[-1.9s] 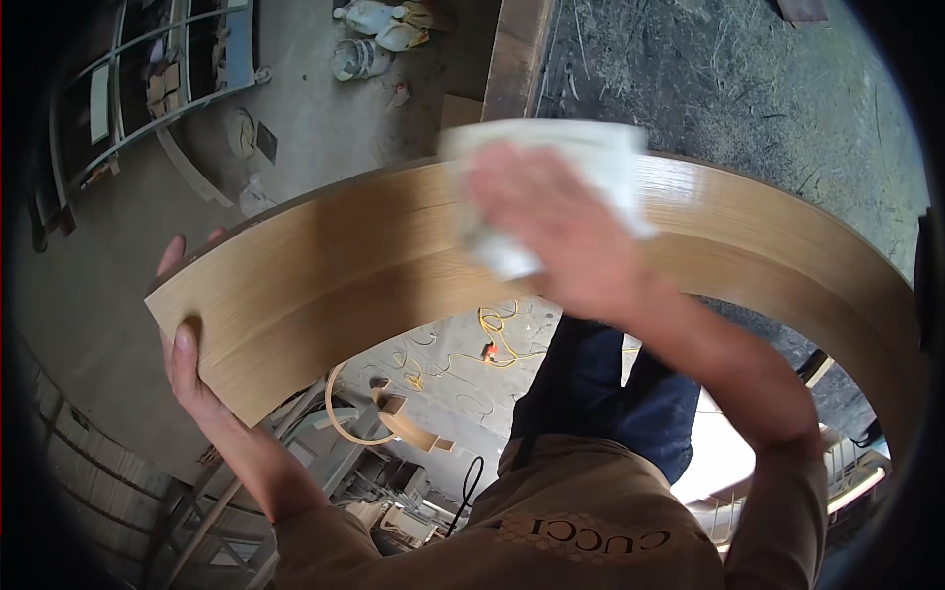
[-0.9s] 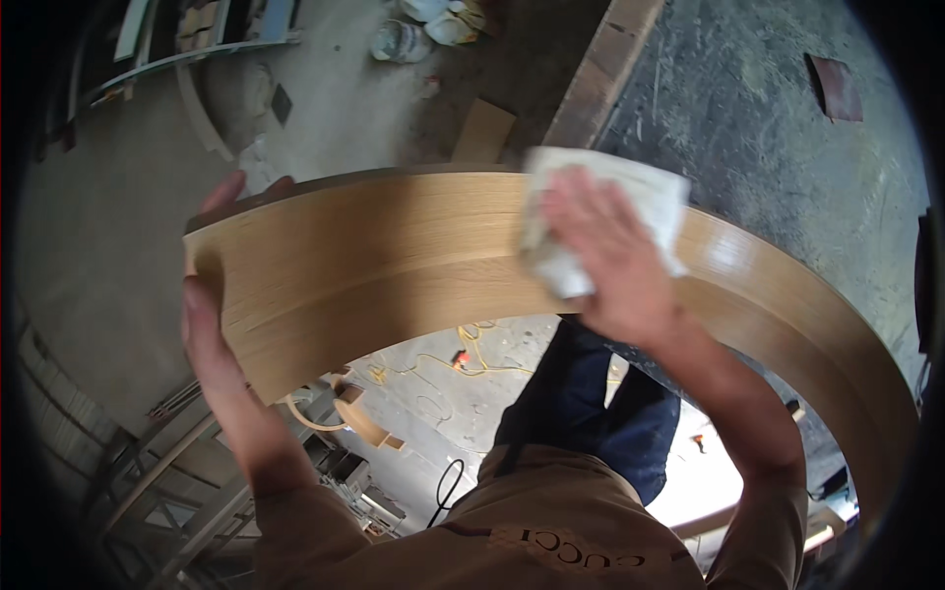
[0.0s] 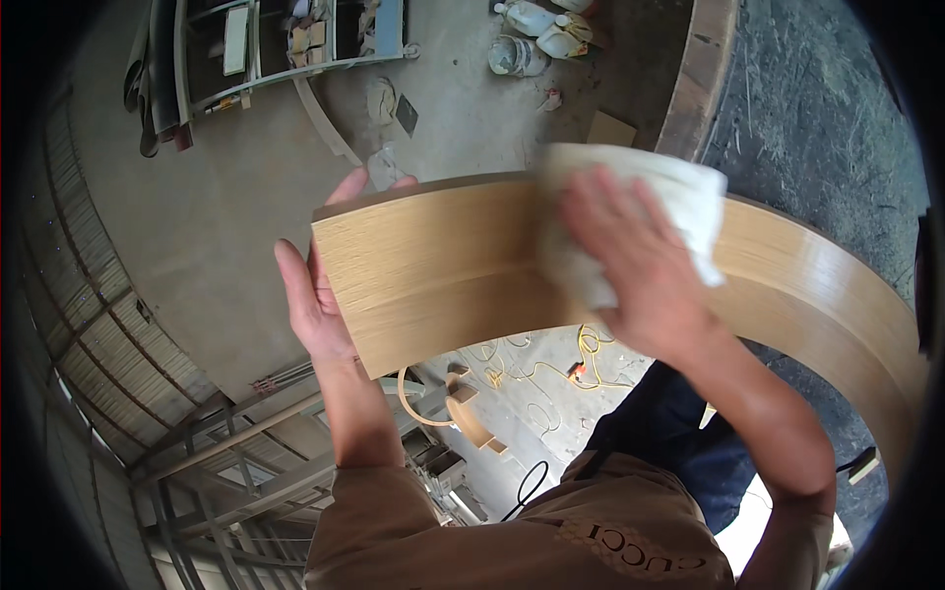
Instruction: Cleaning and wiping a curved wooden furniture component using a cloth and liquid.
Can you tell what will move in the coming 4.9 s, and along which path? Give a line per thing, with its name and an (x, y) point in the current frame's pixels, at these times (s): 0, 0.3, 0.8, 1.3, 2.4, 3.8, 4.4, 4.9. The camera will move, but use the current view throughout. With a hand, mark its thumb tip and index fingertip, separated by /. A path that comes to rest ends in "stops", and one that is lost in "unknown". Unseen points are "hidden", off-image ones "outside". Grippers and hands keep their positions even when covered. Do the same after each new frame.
curved wooden furniture component: (738, 273) (755, 272) (774, 280) (803, 290) (790, 289) (723, 269) (656, 266) (648, 256)
white folded cloth: (632, 221) (640, 219) (641, 227) (504, 261) (592, 306) (616, 295) (585, 302) (532, 306)
left hand: (268, 246)/(361, 177) (265, 239)/(354, 174) (267, 241)/(351, 174) (292, 227)/(345, 165) (323, 209)/(379, 163) (331, 197)/(377, 158) (339, 201)/(397, 159) (348, 200)/(401, 159)
right hand: (598, 284)/(558, 207) (604, 281)/(589, 208) (607, 286)/(576, 207) (473, 356)/(423, 289) (579, 350)/(533, 310) (619, 342)/(558, 305) (578, 331)/(520, 313) (515, 349)/(470, 320)

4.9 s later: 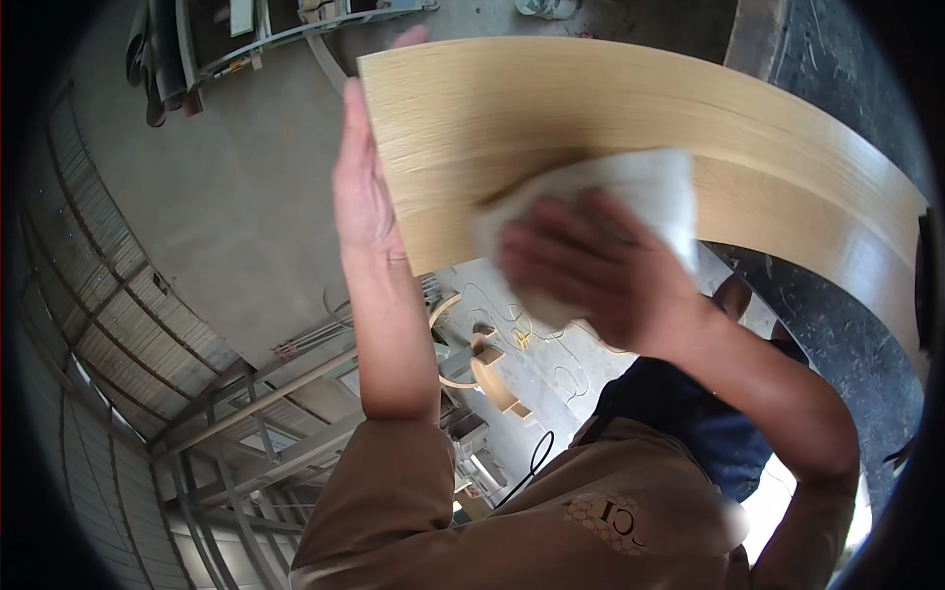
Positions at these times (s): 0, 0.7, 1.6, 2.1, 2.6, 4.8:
curved wooden furniture component: (738, 162) (736, 170) (852, 215) (860, 220) (849, 206) (833, 209)
white folded cloth: (591, 229) (585, 240) (669, 232) (763, 260) (844, 289) (506, 98)
left hand: (342, 89)/(414, 43) (318, 102)/(399, 48) (319, 82)/(379, 38) (322, 106)/(394, 47) (320, 106)/(384, 53) (348, 116)/(395, 78)
right hand: (567, 290)/(509, 247) (576, 296)/(518, 260) (682, 306)/(647, 231) (752, 320)/(732, 248) (812, 330)/(817, 261) (509, 202)/(448, 85)

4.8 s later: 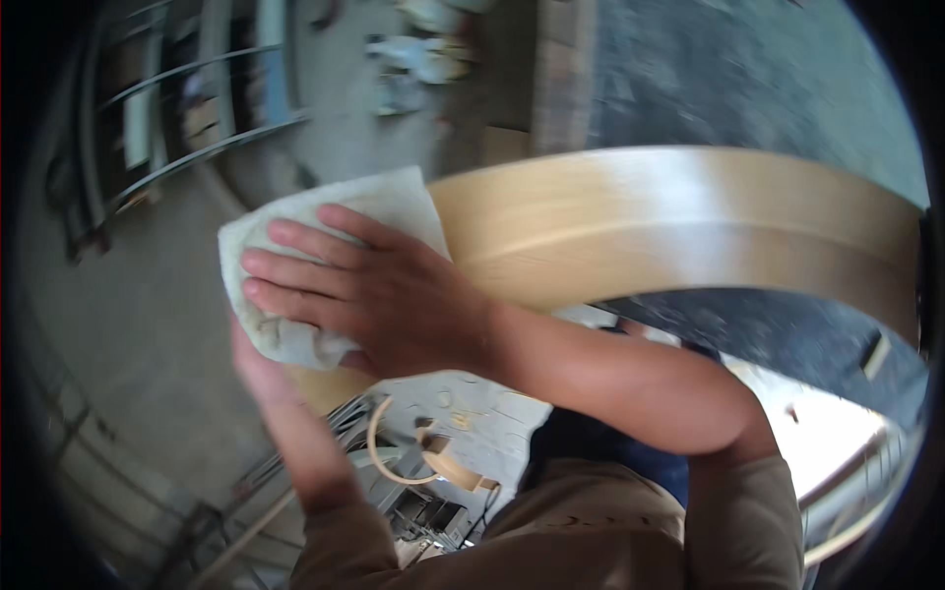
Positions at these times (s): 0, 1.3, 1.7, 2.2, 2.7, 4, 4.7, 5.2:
curved wooden furniture component: (664, 218) (816, 227) (807, 229) (832, 238) (841, 227) (762, 216) (749, 262) (762, 262)
white folded cloth: (332, 265) (869, 214) (845, 201) (772, 203) (769, 213) (631, 321) (745, 250) (563, 296)
left hand: (223, 298)/(251, 254) (202, 427)/(204, 278) (190, 477)/(167, 323) (212, 526)/(153, 357) (221, 522)/(162, 370) (226, 528)/(170, 393) (261, 516)/(210, 392) (266, 482)/(237, 368)
right hand: (363, 345)/(284, 276) (830, 215)/(835, 165) (812, 210)/(811, 163) (738, 230)/(747, 168) (727, 246)/(738, 185) (605, 370)/(610, 308) (706, 286)/(707, 223) (557, 357)/(526, 295)

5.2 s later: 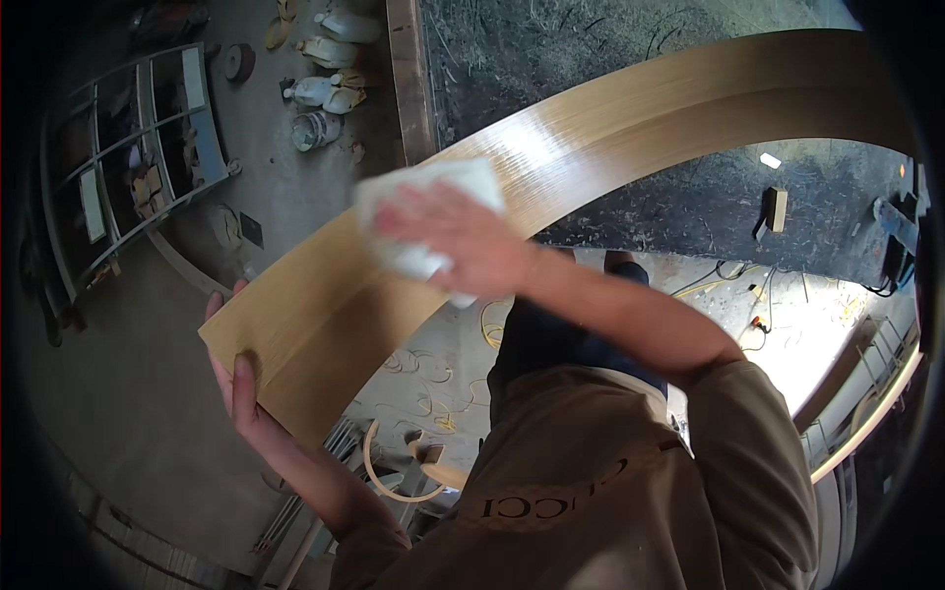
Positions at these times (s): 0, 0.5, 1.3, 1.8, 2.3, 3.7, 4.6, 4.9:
curved wooden furniture component: (569, 147) (617, 133) (630, 112) (610, 110) (610, 100) (682, 218) (795, 154) (829, 168)
white folded cloth: (428, 218) (445, 213) (709, 85) (522, 185) (753, 81) (773, 438) (885, 319) (869, 328)
left hand: (237, 358)/(221, 299) (237, 363)/(219, 304) (243, 357)/(227, 305) (225, 378)/(207, 319) (256, 383)/(240, 339) (661, 483)/(667, 493) unknown
right hand: (442, 269)/(397, 219) (454, 257)/(409, 207) (669, 105)/(657, 59) (494, 223)/(482, 162) (703, 102)/(705, 54) (791, 457)/(801, 429) (902, 333)/(899, 304) (887, 332)/(884, 307)

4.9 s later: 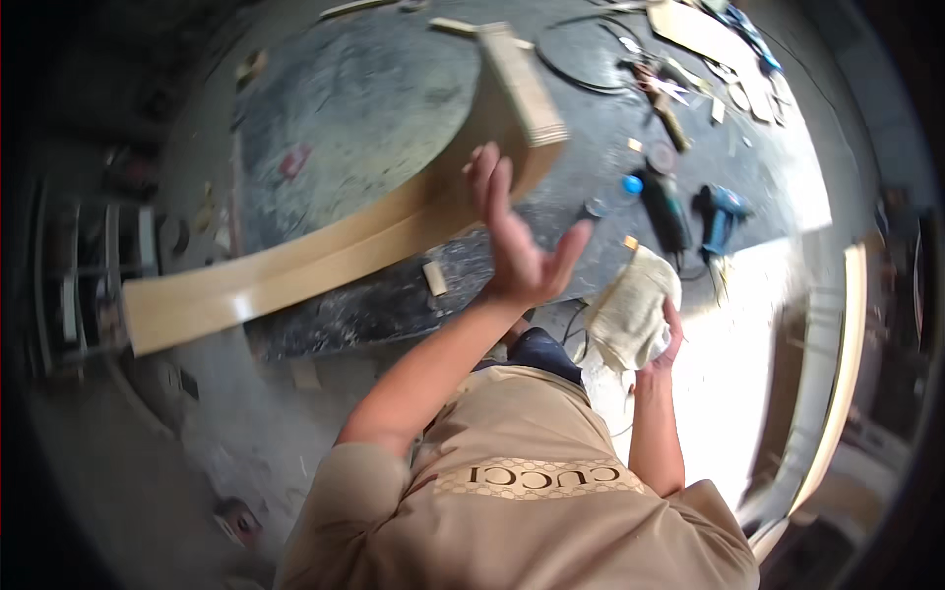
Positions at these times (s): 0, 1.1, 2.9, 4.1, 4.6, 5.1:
curved wooden furniture component: (391, 229) (372, 244) (372, 244) (372, 244) (334, 290) (331, 293)
white folded cloth: (632, 313) (624, 304) (659, 325) (389, 266) (324, 278) (329, 257)
clear plastic bottle with blue cap: (628, 192) (607, 293) (591, 213) (526, 226) hidden hidden
left hand: (577, 223)/(498, 161) (582, 323)/(572, 287) (598, 237)/(588, 199) (126, 330)/(116, 326) (142, 339)/(140, 335) (138, 352)/(139, 348)
right hand: (668, 298)/(645, 279) (660, 287)/(630, 274) (692, 304)/(669, 294) (383, 256)/(385, 249) (322, 306)/(303, 276) (329, 282)/(310, 260)

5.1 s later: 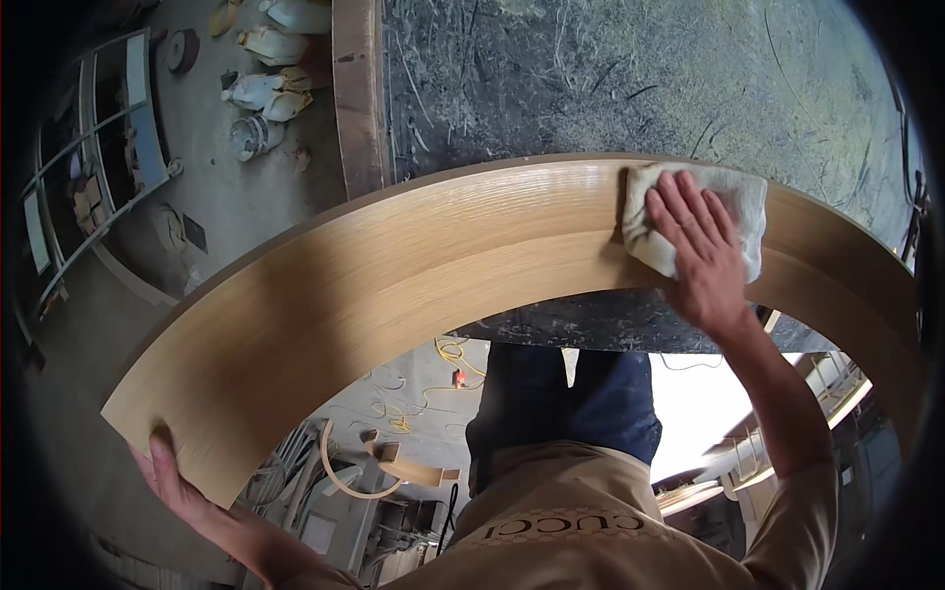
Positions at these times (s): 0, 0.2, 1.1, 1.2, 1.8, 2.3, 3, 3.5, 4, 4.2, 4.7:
curved wooden furniture component: (591, 224) (612, 222) (682, 228) (678, 227) (638, 224) (605, 223) (601, 218) (590, 205) (564, 207) (572, 217) (547, 214)
white folded cloth: (694, 221) (428, 237) (598, 197) (503, 197) (502, 189) (741, 222) (388, 203) (333, 215) (256, 246) (404, 216) (374, 219)
left hand: (142, 434)/(133, 390) (140, 410)/(138, 365) (142, 390)/(142, 357) unknown
right hand: (654, 252)/(640, 193) (444, 312)/(376, 243) (551, 263)/(541, 174) (488, 274)/(458, 182) (482, 267)/(454, 178) (705, 251)/(706, 187) (393, 297)/(319, 222) (344, 300)/(266, 233) (294, 322)/(209, 266) (396, 285)/(321, 214) (351, 298)/(287, 232)

